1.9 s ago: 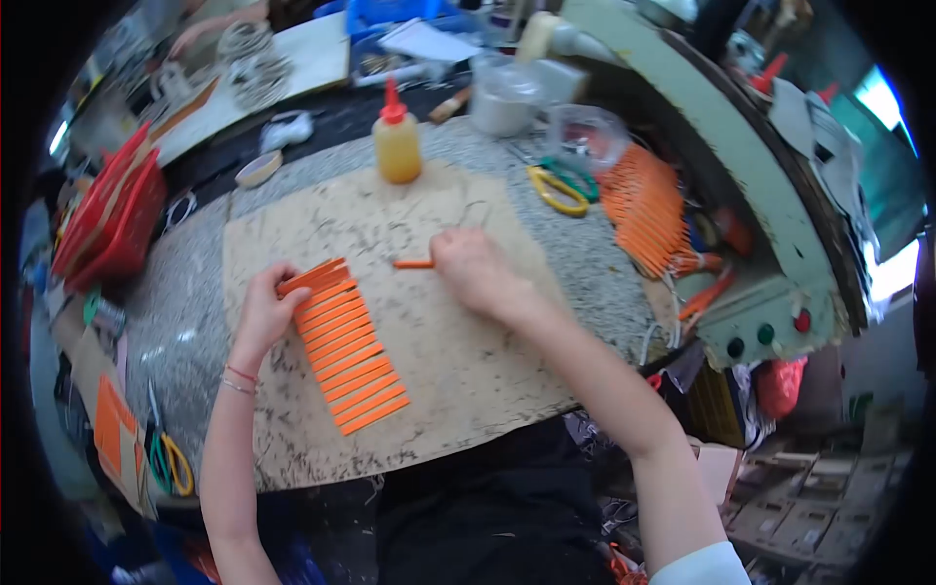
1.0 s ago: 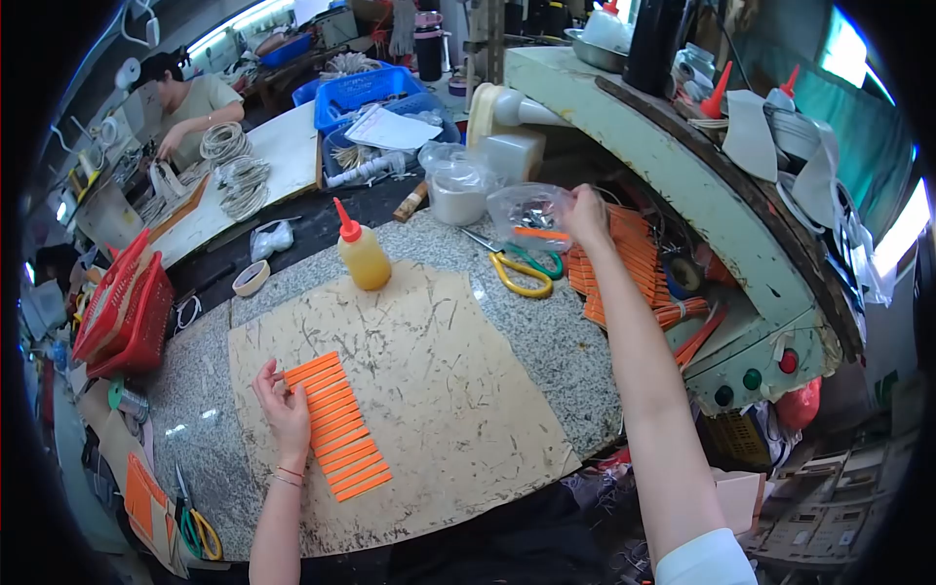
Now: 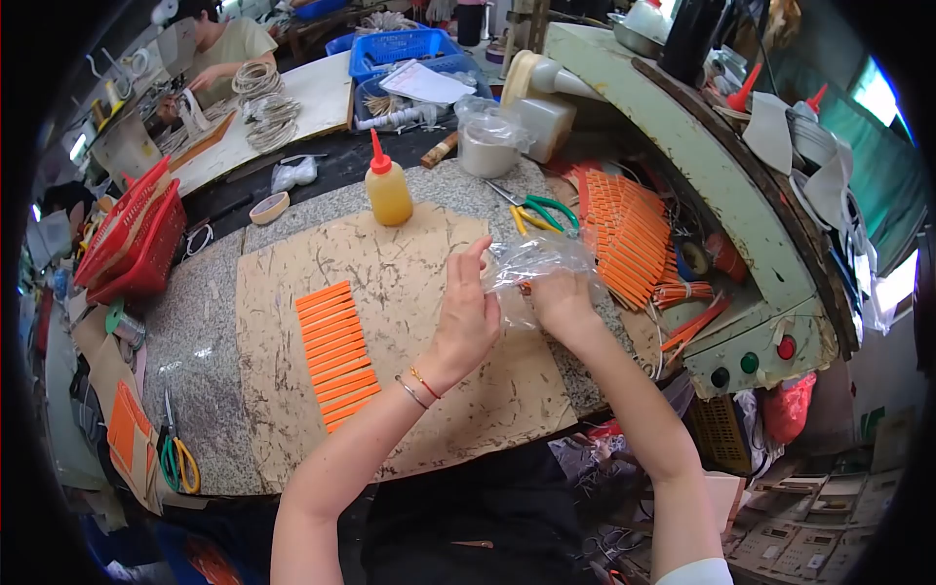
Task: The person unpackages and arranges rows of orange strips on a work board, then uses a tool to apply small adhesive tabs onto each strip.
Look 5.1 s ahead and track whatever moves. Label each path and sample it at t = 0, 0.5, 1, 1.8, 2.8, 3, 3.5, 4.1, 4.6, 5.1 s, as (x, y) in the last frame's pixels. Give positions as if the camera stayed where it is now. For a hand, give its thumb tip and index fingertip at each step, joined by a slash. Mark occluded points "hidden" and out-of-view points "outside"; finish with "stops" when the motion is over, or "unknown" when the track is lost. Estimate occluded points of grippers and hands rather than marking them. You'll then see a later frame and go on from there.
clear plastic bag of metal pieces: (538, 272) (550, 273) (504, 296) stops
loose orange strip: (526, 288) (553, 268) (456, 386) (431, 393) (464, 377) (442, 384) (435, 409) hidden hidden hidden
tied bundle of orange strips: (725, 256) (725, 256) (711, 238) (698, 222) (392, 390) (395, 389) (393, 399) (391, 388) (405, 390) (405, 416)
left hand: (483, 296)/(486, 239) (506, 253)/(534, 219) (456, 399)/(464, 403) (440, 407)/(446, 402) (412, 394)/(406, 382) (407, 389)/(399, 389) (399, 394)/(394, 390) (408, 401)/(399, 396) (416, 416)/(398, 392) (457, 441)/(357, 362)
right hand: (538, 294)/(536, 291) (568, 269)/(573, 257) (719, 236)/(732, 236) (721, 227)/(714, 212) (463, 389)/(459, 375) (451, 405)/(449, 383) (426, 402)/(433, 398) (421, 411)/(425, 404) (410, 382)/(426, 341) (397, 472)/(401, 359)

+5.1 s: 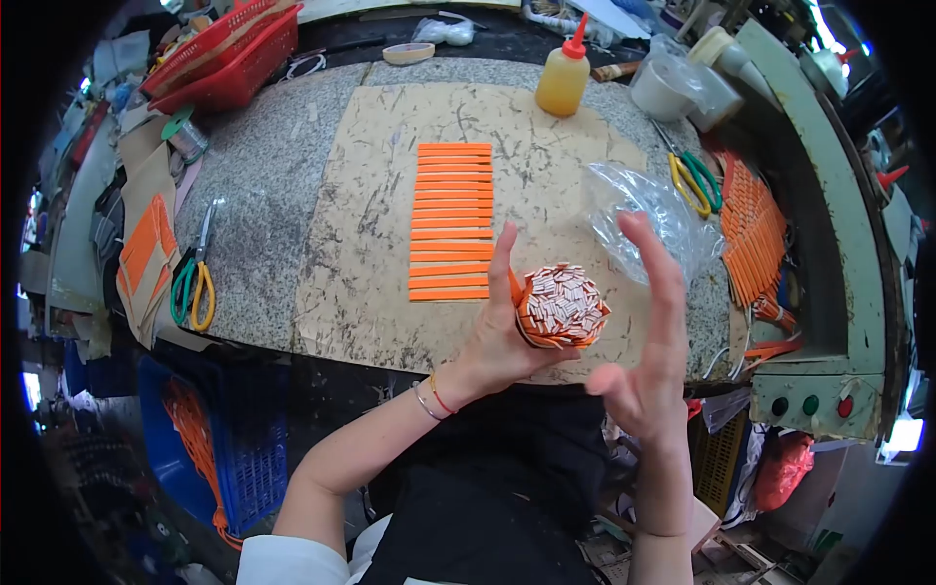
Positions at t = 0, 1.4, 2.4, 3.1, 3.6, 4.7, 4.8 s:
clear plastic bag of metal pieces: (651, 222) (651, 222) (658, 141) (718, 297) (645, 379) (640, 398) (631, 412)
tied bundle of orange strips: (560, 306) (816, 283) (815, 306) stops
left hand: (581, 359)/(506, 224) (538, 376)/(555, 312) (627, 81)/(602, 27) (662, 365)/(657, 369) (633, 419)/(626, 382) (652, 380)/(644, 371) (634, 431)/(635, 409)
right hand: (544, 372)/(613, 232) (829, 285)/(824, 272) (665, 145)/(661, 103) (831, 223)/(820, 193) (720, 386)/(729, 385) (631, 409)/(631, 410) (638, 413)/(622, 421)

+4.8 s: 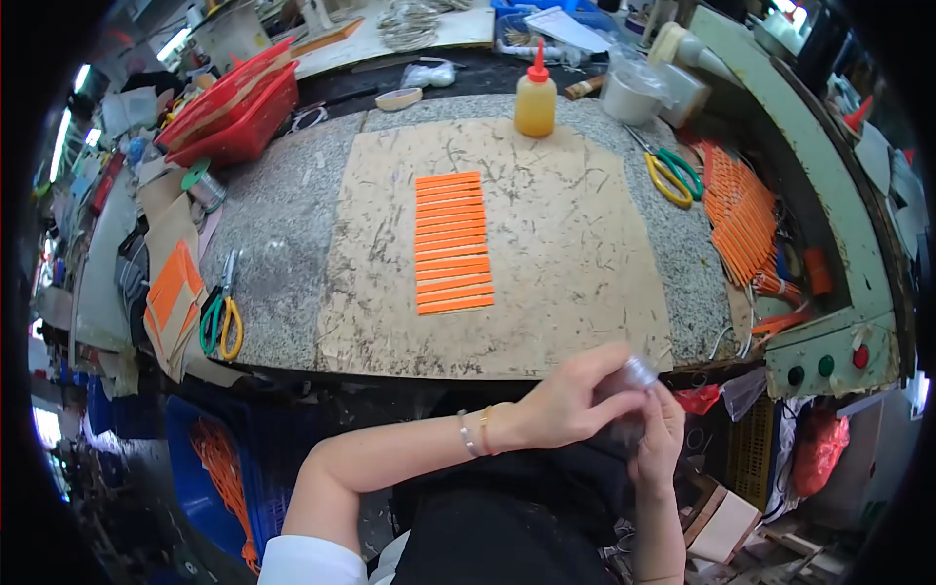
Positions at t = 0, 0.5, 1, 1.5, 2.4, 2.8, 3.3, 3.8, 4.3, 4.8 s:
clear plastic bag of metal pieces: (632, 392) (637, 490) (653, 430) (698, 403) hidden hidden hidden hidden hidden hidden
stack of orange strip sheets: (739, 212) (739, 212) (739, 212) (739, 212) (739, 212) (739, 212) (737, 219) (744, 218) (653, 152) (292, 253)
left hand: (633, 405)/(630, 383) (630, 474)/(650, 456) (665, 416)/(668, 408) (644, 436)/(663, 417) (732, 292)/(771, 273) (750, 244)/(752, 211) (732, 162)/(724, 168) (764, 206)/(754, 169) (647, 122)/(625, 87) (270, 241)/(270, 226)
right hand: (637, 391)/(624, 401) (635, 484)/(648, 450) (659, 454)/(672, 442) (698, 412)/(698, 409) (625, 364)/(632, 343) (767, 320)/(764, 316) (749, 228)/(766, 223) (762, 215)/(769, 206) (777, 252)/(776, 240) (740, 257)/(747, 255)

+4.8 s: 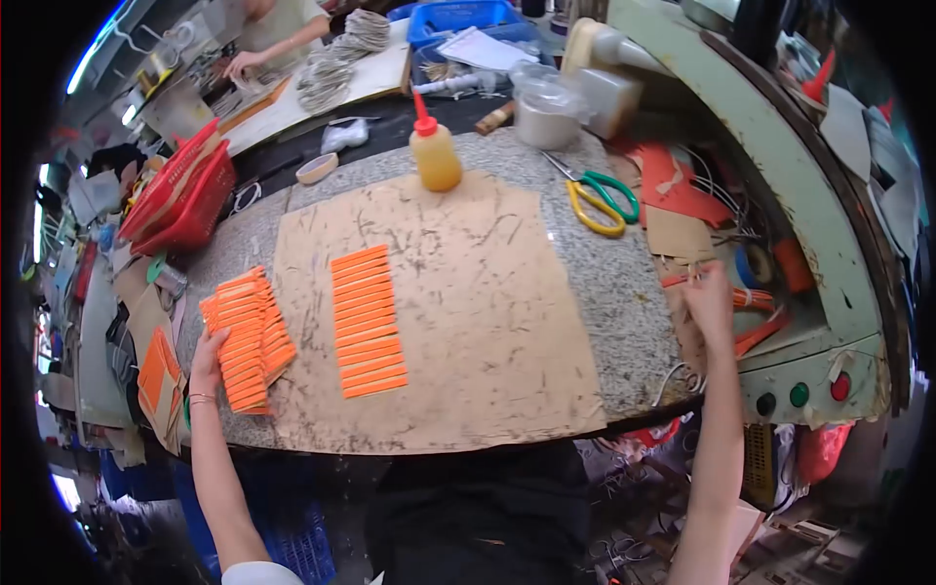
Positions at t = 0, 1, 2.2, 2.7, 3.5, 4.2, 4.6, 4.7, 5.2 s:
single row of joined orange strips: (367, 320) (367, 320) (367, 320) (367, 320) (372, 330) (403, 364) stops
clear pen with yellow grip: (692, 273) (549, 328) (745, 406) (631, 400) (479, 390) (442, 410) (511, 419) (515, 424) (453, 444)
small pink template strip: (674, 279) (674, 279) (674, 279) (603, 323) (476, 389) (457, 420) (458, 429) stops
left hand: (224, 332)/(224, 315) (375, 363)/(372, 329) (694, 351)/(697, 344) (688, 275)/(683, 266) (361, 376)/(358, 344) (390, 429)/(389, 418) (412, 444)/(411, 435) (410, 444)/(410, 433) (403, 445)/(409, 434)
right hand: (692, 275)/(702, 271) (529, 328)/(518, 339) (753, 409)/(741, 398) (602, 390)/(608, 384) (476, 394)/(472, 389) (426, 418)/(427, 416) (496, 411)/(498, 419) (488, 416)/(494, 423) (425, 439)/(427, 433)

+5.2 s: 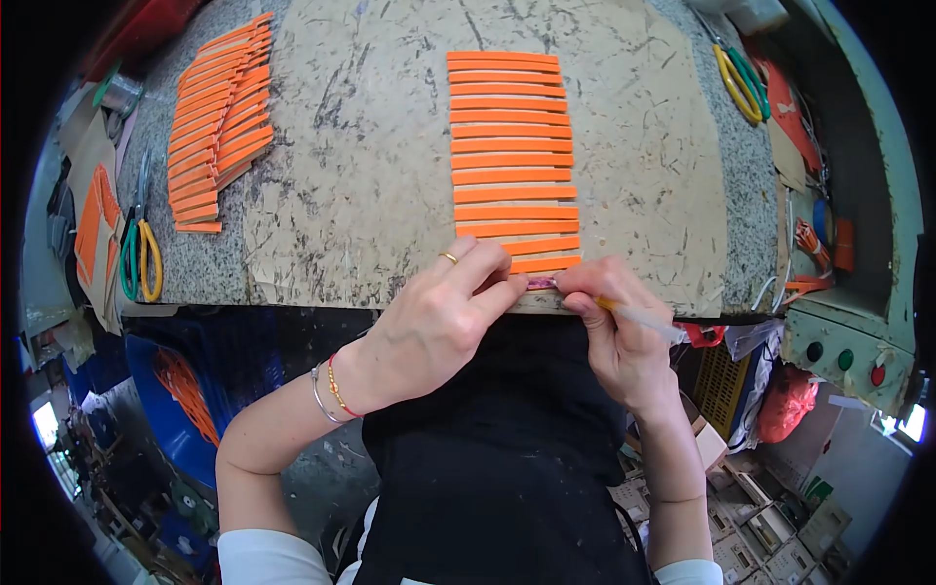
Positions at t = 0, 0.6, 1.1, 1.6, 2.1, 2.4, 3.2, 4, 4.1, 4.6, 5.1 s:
clear pen with yellow grip: (626, 312) (705, 284) (637, 283) (655, 275) (635, 263) (602, 271) (621, 241) (622, 226) (620, 219) (689, 184) (604, 206)
small pink template strip: (540, 284) (544, 255) (541, 269) (546, 262) (540, 251) (528, 254) (533, 236) (536, 220) (534, 220) (539, 203) (526, 206)
left hand: (494, 300)/(519, 284) (493, 274)/(511, 261) (499, 278)/(524, 264) (495, 275)/(522, 261) (500, 260)/(521, 244) (499, 260)/(521, 244) (497, 242)/(519, 225) (493, 221)/(519, 206) (491, 222)/(517, 207) (496, 198)/(514, 185) (494, 204)/(511, 188)
right hand: (558, 295)/(568, 287) (687, 265)/(658, 255) (575, 271)/(581, 262) (581, 264)/(582, 260) (569, 250)/(575, 244) (535, 255)/(541, 246) (547, 232)/(556, 222) (557, 212)/(566, 206) (552, 209)/(562, 203) (641, 167)/(628, 172) (540, 193)/(545, 182)

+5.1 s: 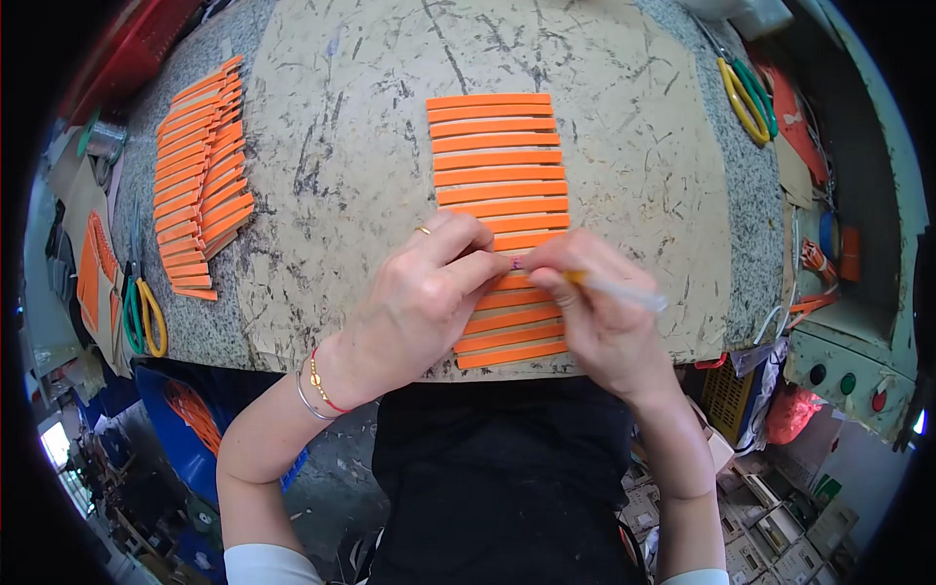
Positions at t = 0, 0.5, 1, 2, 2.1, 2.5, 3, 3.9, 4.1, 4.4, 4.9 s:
clear pen with yellow grip: (600, 285) (678, 242) (582, 254) (600, 206) (667, 195) (609, 204) (640, 179) (607, 187) (592, 184) (616, 165) (726, 177)
small pink template strip: (521, 263) (531, 241) (508, 243) (518, 226) (528, 206) (522, 204) (526, 205) (521, 187) (520, 189) (522, 191) (525, 170)
left hand: (485, 279)/(502, 263) (483, 254)/(501, 242) (481, 254)/(501, 239) (486, 237)/(503, 224) (480, 223)/(496, 206) (481, 217)/(500, 206) (486, 222)/(497, 209) (483, 203)/(502, 190) (488, 208)/(498, 192) (491, 208)/(501, 192) (476, 184)/(490, 171)
right hand: (532, 272)/(537, 262) (614, 229)/(608, 232) (522, 247)/(525, 245) (534, 216)/(535, 215) (596, 186)/(592, 191) (551, 203)/(558, 197) (572, 176)/(567, 179) (550, 185)/(560, 181) (533, 183)/(541, 181) (555, 172)/(550, 172) (685, 152)/(663, 154)

